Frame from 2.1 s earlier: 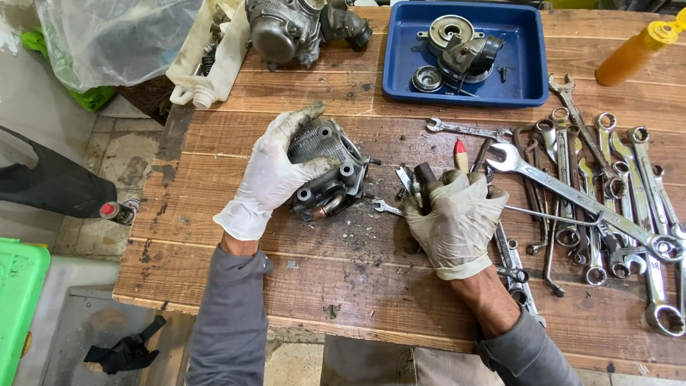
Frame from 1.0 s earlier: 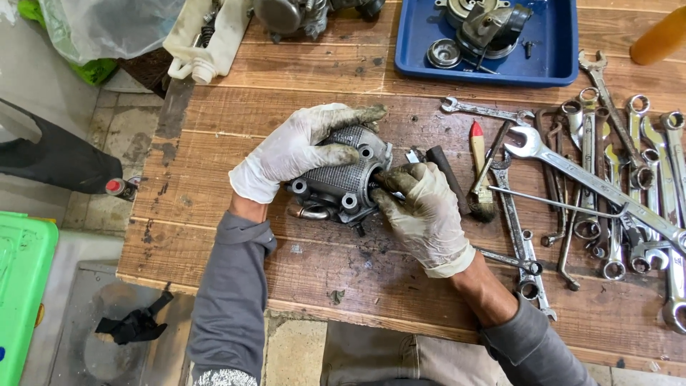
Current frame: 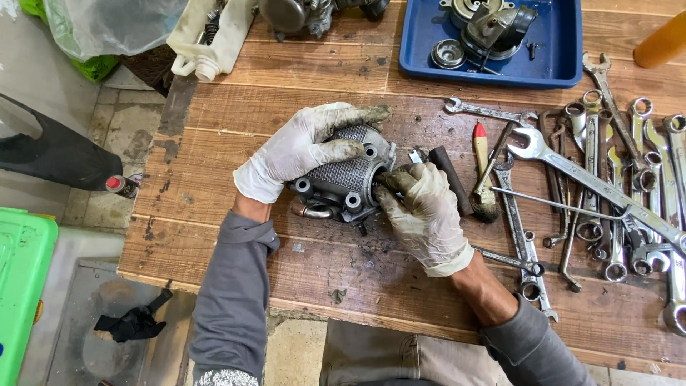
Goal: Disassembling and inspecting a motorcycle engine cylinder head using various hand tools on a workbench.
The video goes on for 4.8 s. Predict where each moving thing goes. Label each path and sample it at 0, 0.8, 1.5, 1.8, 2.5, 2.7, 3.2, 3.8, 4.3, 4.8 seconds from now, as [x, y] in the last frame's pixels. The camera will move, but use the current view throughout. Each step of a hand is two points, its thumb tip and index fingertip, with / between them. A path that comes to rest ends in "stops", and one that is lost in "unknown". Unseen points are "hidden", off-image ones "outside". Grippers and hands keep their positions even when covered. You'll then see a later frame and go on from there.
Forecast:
left hand: [368, 149]/[380, 116] [370, 145]/[381, 117] [369, 144]/[381, 117] [373, 142]/[384, 115] [371, 143]/[381, 115] [373, 142]/[383, 117] [366, 139]/[378, 119] [361, 135]/[374, 115] [302, 143]/[294, 105] [331, 179]/[286, 143]
right hand: [383, 192]/[386, 184] [405, 188]/[399, 179] [405, 201]/[402, 188] [408, 200]/[397, 181] [401, 207]/[387, 183] [402, 206]/[385, 183] [395, 206]/[384, 186] [382, 189]/[384, 187] [402, 164]/[399, 136] [384, 175]/[377, 153]

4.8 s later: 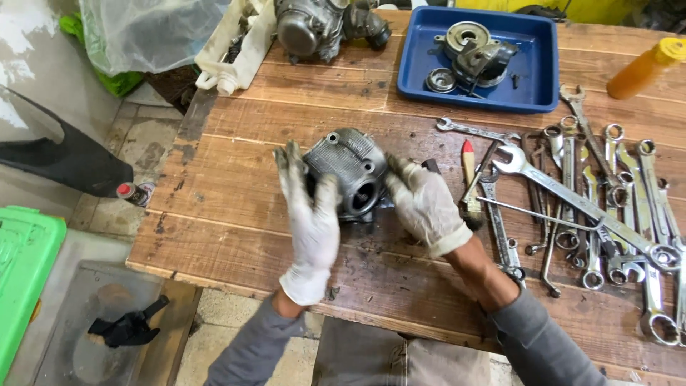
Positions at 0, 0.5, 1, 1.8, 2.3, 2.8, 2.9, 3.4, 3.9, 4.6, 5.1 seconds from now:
steel camshaft with bearing: hidden hidden hidden [370, 191] [374, 190] [371, 191] [371, 192] [398, 195] [513, 80] [493, 93] [493, 93]
left hand: [330, 173]/[293, 141] [343, 113]/[348, 109] [326, 108]/[335, 104] [331, 112]/[339, 107] [330, 110]/[337, 107] [331, 109]/[337, 107] [331, 111]/[337, 108] [329, 111]/[334, 108] [323, 120]/[340, 119] [320, 120]/[340, 119] [294, 127]/[306, 127]
right hand: [378, 175]/[373, 157] [377, 226]/[368, 209] [356, 188]/[359, 175] [360, 200]/[371, 184] [356, 196]/[371, 178] [349, 199]/[359, 184] [351, 199]/[361, 185] [395, 203]/[394, 194] [519, 85]/[518, 76] [438, 140]/[438, 115] [406, 225]/[407, 201]

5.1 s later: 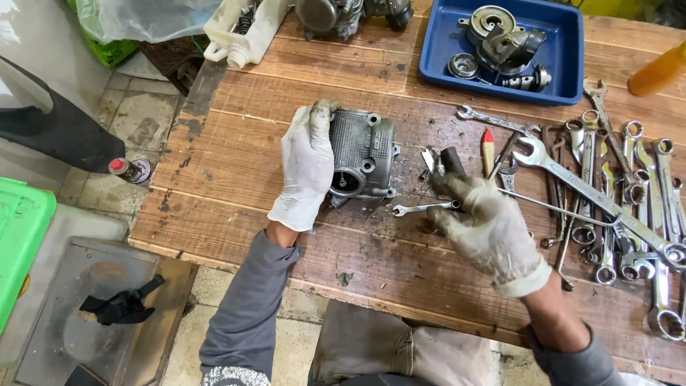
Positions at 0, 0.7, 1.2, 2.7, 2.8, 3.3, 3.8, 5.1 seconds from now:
left hand: [321, 105]/[330, 106] [343, 164]/[316, 120] [362, 185]/[324, 122] [321, 128]/[319, 111] [320, 130]/[318, 111] [315, 135]/[311, 114] [316, 131]/[315, 117] [309, 172]/[304, 155]
right hand: [432, 214]/[432, 189] [450, 251]/[453, 239] [445, 253]/[447, 238] [362, 195]/[378, 166] [362, 191]/[376, 167] [366, 189]/[378, 166] [366, 189]/[375, 165] [371, 180]/[370, 165]

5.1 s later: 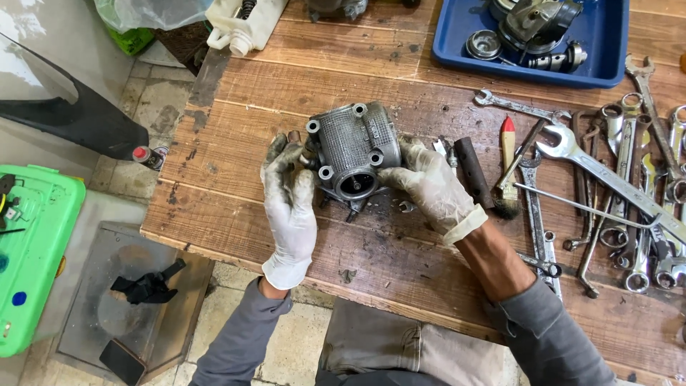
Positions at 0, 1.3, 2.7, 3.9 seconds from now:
left hand: [305, 171]/[300, 152] [319, 185]/[315, 182] [356, 194]/[297, 119] [367, 195]/[315, 121]
right hand: [372, 178]/[373, 161] [375, 160]/[375, 147] [483, 280]/[488, 248] [486, 189]/[492, 185]

